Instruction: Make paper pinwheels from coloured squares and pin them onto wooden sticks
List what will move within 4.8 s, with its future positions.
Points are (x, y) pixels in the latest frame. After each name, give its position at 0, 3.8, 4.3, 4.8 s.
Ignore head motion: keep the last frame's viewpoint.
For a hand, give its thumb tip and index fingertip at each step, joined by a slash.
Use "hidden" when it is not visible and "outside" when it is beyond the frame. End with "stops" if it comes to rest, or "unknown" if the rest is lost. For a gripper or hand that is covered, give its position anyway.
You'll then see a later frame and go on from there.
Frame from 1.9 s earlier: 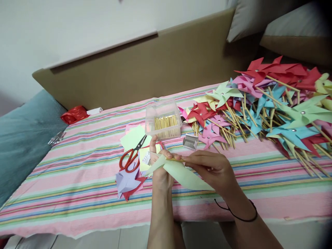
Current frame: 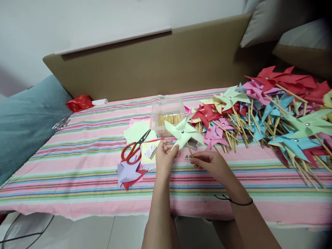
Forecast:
light green paper pinwheel on a stick: (183, 132) outside outside outside
left hand: (180, 143)/(171, 142) (203, 248)/(202, 226) unknown
right hand: (190, 159)/(189, 159) outside outside outside

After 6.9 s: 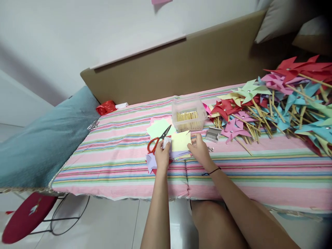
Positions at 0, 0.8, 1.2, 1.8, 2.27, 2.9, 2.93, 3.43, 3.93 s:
yellow paper square with diagonal cuts: (181, 142) (238, 178) outside hidden hidden outside outside outside (273, 223)
small white packet with grey label: (167, 142) (177, 145) stops
left hand: (168, 142)/(167, 141) (184, 160)/(188, 159) unknown
right hand: (189, 145)/(191, 138) (257, 183)/(258, 171) outside/(309, 248) unknown

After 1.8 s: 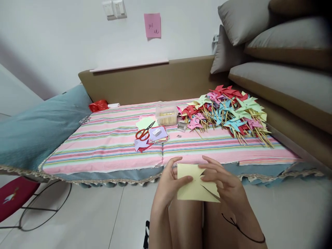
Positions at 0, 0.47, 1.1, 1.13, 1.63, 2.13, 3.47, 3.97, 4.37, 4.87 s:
yellow paper square with diagonal cuts: (197, 183) (194, 172) (187, 168) (187, 168) (196, 161) (192, 155) (195, 157) (193, 160) (184, 169) (185, 170)
left hand: (193, 174)/(182, 158) (180, 163)/(181, 158) (187, 166)/(183, 162) (188, 168)/(183, 162) (165, 140)/(164, 134) (165, 140)/(164, 135) (168, 137)/(168, 132) (190, 164)/(185, 160) (182, 168)/(179, 164) (182, 169)/(179, 165)
right hand: (206, 178)/(202, 180) (198, 167)/(198, 164) (196, 165)/(198, 167) (196, 165)/(197, 167) (200, 161)/(200, 158) (197, 157)/(196, 154) (200, 159)/(200, 156) (199, 162)/(197, 159) (195, 169)/(196, 170) (197, 168)/(198, 170)

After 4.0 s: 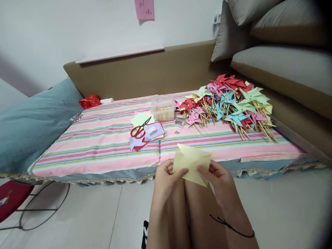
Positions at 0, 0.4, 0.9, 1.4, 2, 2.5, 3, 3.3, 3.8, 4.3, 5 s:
yellow paper square with diagonal cuts: (191, 165) (181, 175) (183, 176) (184, 177) (184, 177) (183, 175) (184, 176) (186, 175) (185, 177) (186, 177) (187, 181)
left hand: (188, 169)/(182, 163) (179, 174)/(176, 169) (179, 176)/(176, 169) (183, 175)/(178, 169) (184, 173)/(182, 166) (185, 172)/(181, 163) (186, 173)/(181, 166) (185, 173)/(181, 167) (187, 174)/(179, 166) (182, 171)/(178, 166) (181, 171)/(183, 171)
right hand: (199, 166)/(197, 161) (194, 175)/(195, 175) (197, 173)/(197, 175) (198, 171)/(198, 167) (198, 174)/(194, 174) (195, 175)/(191, 176) (190, 171)/(197, 160) (192, 172)/(200, 160) (191, 173)/(200, 159) stops

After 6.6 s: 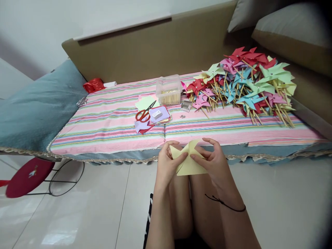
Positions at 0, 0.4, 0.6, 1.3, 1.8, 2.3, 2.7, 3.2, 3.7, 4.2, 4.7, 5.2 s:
yellow paper square with diagonal cuts: (189, 158) (189, 159) (190, 158) (190, 158) (191, 156) (198, 154) (195, 156) (195, 156) (192, 157) (192, 157) stops
left hand: (189, 153)/(179, 144) (190, 154)/(179, 145) (192, 154)/(180, 144) (191, 154)/(179, 143) (182, 146)/(170, 137) (185, 161)/(188, 152) (184, 163)/(189, 162) (193, 158)/(192, 159) (191, 156)/(180, 153) (192, 157)/(176, 141) (193, 159)/(179, 144) (193, 159)/(180, 148)
right hand: (192, 154)/(203, 140) (192, 155)/(202, 140) (193, 154)/(203, 141) (192, 154)/(203, 140) (196, 150)/(205, 140) (199, 148)/(207, 141) (198, 151)/(207, 141) (196, 153)/(207, 140) (195, 153)/(206, 141) (192, 155)/(205, 140) stops

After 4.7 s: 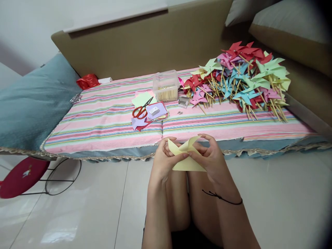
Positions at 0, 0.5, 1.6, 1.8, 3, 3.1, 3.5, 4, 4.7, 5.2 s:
yellow paper square with diagonal cuts: (188, 154) (187, 154) (188, 155) (188, 155) (183, 148) (184, 148) (184, 148) (181, 146) (182, 142) (184, 141)
left hand: (190, 154)/(176, 140) (190, 154)/(177, 144) (189, 151)/(174, 141) (188, 151)/(172, 141) (184, 145)/(165, 141) (186, 146)/(167, 141) (184, 146)/(166, 141) (179, 142)/(165, 140) (181, 141)/(162, 141) (183, 142)/(166, 142)
right hand: (189, 151)/(199, 136) (188, 151)/(197, 136) (189, 148)/(203, 133) (189, 148)/(202, 133) (186, 147)/(193, 135) (186, 147)/(194, 135) (186, 148)/(195, 137) (202, 140)/(199, 133) (185, 146)/(185, 139) (187, 143)/(191, 141)

